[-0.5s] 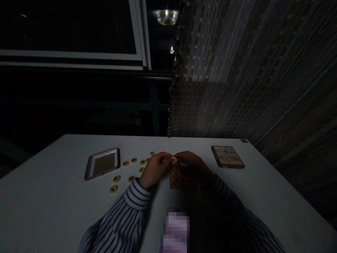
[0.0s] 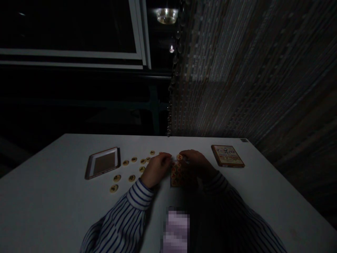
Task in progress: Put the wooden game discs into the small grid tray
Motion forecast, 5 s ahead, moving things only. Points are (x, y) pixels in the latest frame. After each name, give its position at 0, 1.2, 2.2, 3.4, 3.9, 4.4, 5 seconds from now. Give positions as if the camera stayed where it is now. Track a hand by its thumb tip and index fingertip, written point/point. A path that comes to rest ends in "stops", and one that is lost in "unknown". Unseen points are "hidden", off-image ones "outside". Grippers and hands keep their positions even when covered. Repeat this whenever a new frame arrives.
left hand: (171, 160)/(173, 158) (171, 167)/(172, 167) (171, 168)/(171, 169) (171, 168)/(171, 168) stops
right hand: (181, 161)/(179, 157) (187, 164)/(189, 163) (188, 164)/(190, 165) (188, 165)/(189, 166) (188, 165)/(189, 166) (188, 165)/(189, 166) (190, 159)/(192, 161)

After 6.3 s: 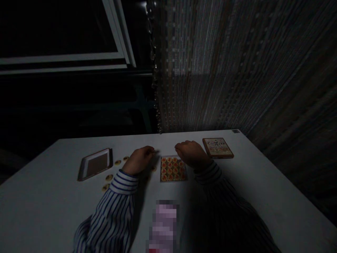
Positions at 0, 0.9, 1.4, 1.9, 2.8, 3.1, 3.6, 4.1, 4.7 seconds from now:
wooden disc with red character: (157, 153) hidden hidden (158, 147) (165, 150) (168, 151) (172, 153) (174, 153) (175, 154)
left hand: (154, 153)/(155, 150) (154, 151)/(155, 151) (155, 151)/(155, 151) (157, 148)/(157, 144) (164, 148)/(164, 145) (168, 150)/(167, 150) (171, 152)/(172, 153) (170, 152)/(174, 153) (171, 152)/(172, 148)
right hand: (177, 149)/(178, 151) (178, 151)/(179, 153) (177, 152)/(179, 154) (178, 152)/(178, 153) (178, 151)/(178, 151) (178, 151)/(178, 150) (179, 150)/(179, 149) (178, 152)/(177, 150) (173, 157)/(172, 152)

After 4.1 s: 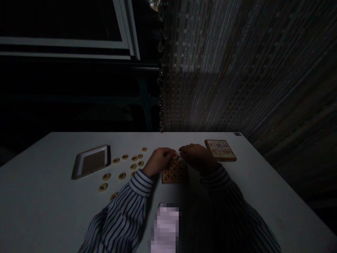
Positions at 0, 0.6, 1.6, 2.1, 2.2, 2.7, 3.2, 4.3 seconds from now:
wooden disc with red character: (174, 153) (176, 154) (180, 154) (182, 156) (182, 156) (184, 158) hidden hidden
left hand: (174, 152)/(177, 154) (174, 152)/(175, 148) (170, 157)/(171, 153) (168, 156)/(169, 153) unknown
right hand: (182, 153)/(180, 151) (177, 158)/(175, 153) (182, 158)/(180, 154) (183, 159)/(184, 156) stops

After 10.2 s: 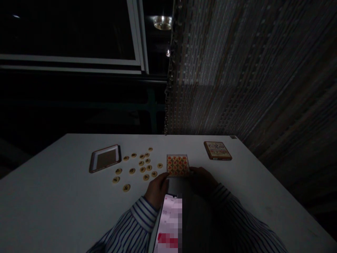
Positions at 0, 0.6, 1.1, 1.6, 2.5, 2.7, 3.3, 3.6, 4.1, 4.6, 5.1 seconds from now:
wooden disc with dark character: (160, 166) (160, 166) (160, 166) (161, 165) (162, 161) (164, 161) (172, 166) (175, 169) (178, 169) (181, 170) (182, 171)
left hand: (167, 181)/(169, 173) (163, 176)/(165, 170) (159, 168)/(162, 161) (160, 168)/(161, 161) (163, 164)/(161, 157) (164, 164)/(162, 158) (171, 171)/(171, 163) (174, 172)/(175, 167) (179, 174)/(179, 169) (179, 174)/(179, 168) (178, 171)/(179, 167)
right hand: (190, 176)/(186, 171) (191, 175)/(190, 166) (186, 167)/(184, 163) (188, 169)/(186, 166) (189, 170)/(187, 167) (189, 169)/(187, 167) (189, 171)/(186, 168) (188, 172)/(184, 170) (183, 173)/(180, 171) (184, 171)/(181, 169) (185, 169)/(182, 167)

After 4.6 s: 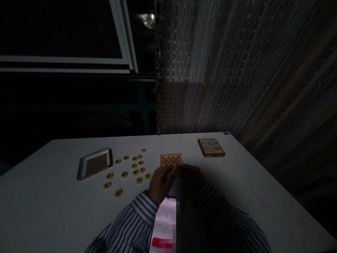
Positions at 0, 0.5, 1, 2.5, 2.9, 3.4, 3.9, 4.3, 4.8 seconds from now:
wooden disc with dark character: (174, 170) (176, 170) (174, 169) (182, 169) stops
left hand: (173, 174)/(172, 168) (171, 171)/(173, 167) (171, 169)/(171, 166) (163, 172)/(164, 167) stops

